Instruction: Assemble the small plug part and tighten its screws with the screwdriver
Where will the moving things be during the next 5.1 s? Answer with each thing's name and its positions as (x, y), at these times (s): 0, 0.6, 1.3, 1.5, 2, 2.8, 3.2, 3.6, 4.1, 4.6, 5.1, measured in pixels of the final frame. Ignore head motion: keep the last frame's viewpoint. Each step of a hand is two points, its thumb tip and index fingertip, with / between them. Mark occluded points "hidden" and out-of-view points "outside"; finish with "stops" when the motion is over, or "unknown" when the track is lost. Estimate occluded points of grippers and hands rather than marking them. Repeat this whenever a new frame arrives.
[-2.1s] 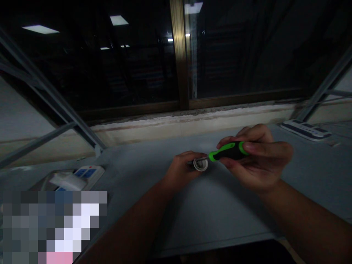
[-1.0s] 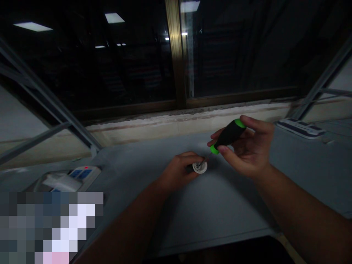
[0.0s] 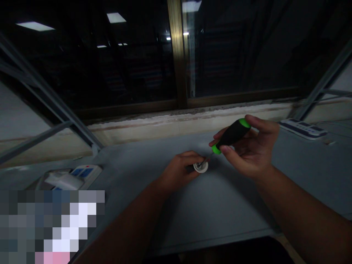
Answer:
green and black screwdriver: (227, 139) (224, 146) (222, 150) (226, 155) (222, 157) (223, 159) (226, 160) (224, 159) (229, 159) (226, 161) (226, 159)
left hand: (205, 171)/(211, 164) (205, 172)/(211, 164) (203, 168)/(207, 159) (203, 167)/(206, 159) (202, 166)/(205, 158) (204, 169)/(207, 160) stops
right hand: (220, 153)/(248, 122) (218, 162)/(248, 134) (224, 166)/(240, 146) (221, 174)/(253, 158) (234, 176)/(239, 156) (231, 180)/(242, 160) (229, 182)/(245, 166) (223, 173)/(243, 167) (233, 173)/(250, 166) (239, 181)/(247, 165) (246, 173)/(244, 164)

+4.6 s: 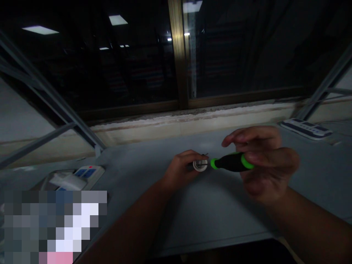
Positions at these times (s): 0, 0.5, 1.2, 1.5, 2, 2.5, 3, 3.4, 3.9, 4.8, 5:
green and black screwdriver: (228, 162) (228, 161) (225, 159) (227, 159) (227, 157) (228, 154) (228, 151) (279, 123) (225, 152) (223, 150) (223, 149)
small black and white plug part: (200, 165) (199, 164) (200, 164) (199, 164) (199, 164) (198, 163) (199, 164) (194, 154) (187, 152) (200, 162) (201, 169)
left hand: (206, 170)/(209, 160) (206, 169)/(209, 160) (205, 169)/(209, 161) (206, 169)/(209, 160) (205, 169)/(209, 160) (205, 167)/(207, 159) (205, 168)/(208, 159) (198, 153)/(195, 150) (188, 150)/(186, 144) (203, 170)/(204, 157) (207, 179)/(204, 167)
right hand: (241, 182)/(250, 166) (248, 174)/(246, 166) (226, 162)/(243, 161) (244, 168)/(244, 155) (242, 166)/(246, 155) (239, 166)/(253, 154) (226, 162)/(255, 145) (293, 117)/(308, 101) (222, 159)/(224, 160) (218, 157)/(216, 158) (216, 157)/(213, 157)

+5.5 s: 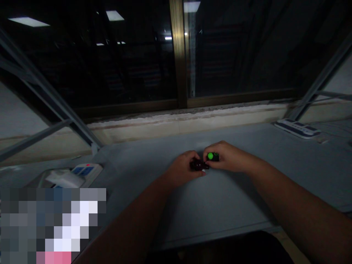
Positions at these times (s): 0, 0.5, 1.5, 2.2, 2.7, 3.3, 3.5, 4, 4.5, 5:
green and black screwdriver: (214, 157) (218, 158) (239, 140) (228, 139) (225, 140) (219, 141) (225, 143) (223, 141) (223, 143) (222, 140)
left hand: (205, 175)/(200, 164) (205, 175)/(200, 164) (210, 174)/(210, 168) stops
right hand: (208, 164)/(205, 165) (212, 168)/(204, 167) (257, 112)/(251, 126) (244, 127)/(239, 118) (237, 136)/(242, 119) (222, 140)/(232, 122) (223, 145)/(237, 125) (220, 141)/(239, 125) (218, 139)/(236, 125) (217, 138)/(228, 123)

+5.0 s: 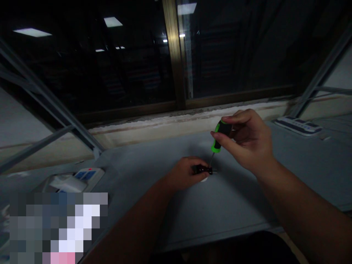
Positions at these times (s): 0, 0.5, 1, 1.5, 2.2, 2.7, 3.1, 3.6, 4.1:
green and black screwdriver: (218, 142) (217, 143) (217, 138) (218, 136) (213, 146) (210, 151) (215, 148) (218, 145) (223, 146)
small black and white plug part: (202, 171) (202, 171) (202, 172) (199, 170) (183, 165) (181, 169) (184, 170) (192, 174) (192, 174)
left hand: (210, 176)/(211, 170) (210, 176)/(212, 170) (209, 177)/(210, 171) (205, 173)/(204, 169) (184, 167)/(184, 164) (183, 176)/(185, 172) (187, 173)/(188, 169) (164, 185)/(161, 166) (84, 246)/(63, 231)
right hand: (213, 139)/(223, 124) (218, 141)/(221, 126) (211, 142)/(218, 117) (217, 127)/(222, 117) (209, 136)/(209, 130) (207, 141)/(206, 135) (212, 138)/(212, 132) (216, 137)/(217, 130) (217, 138)/(219, 131)

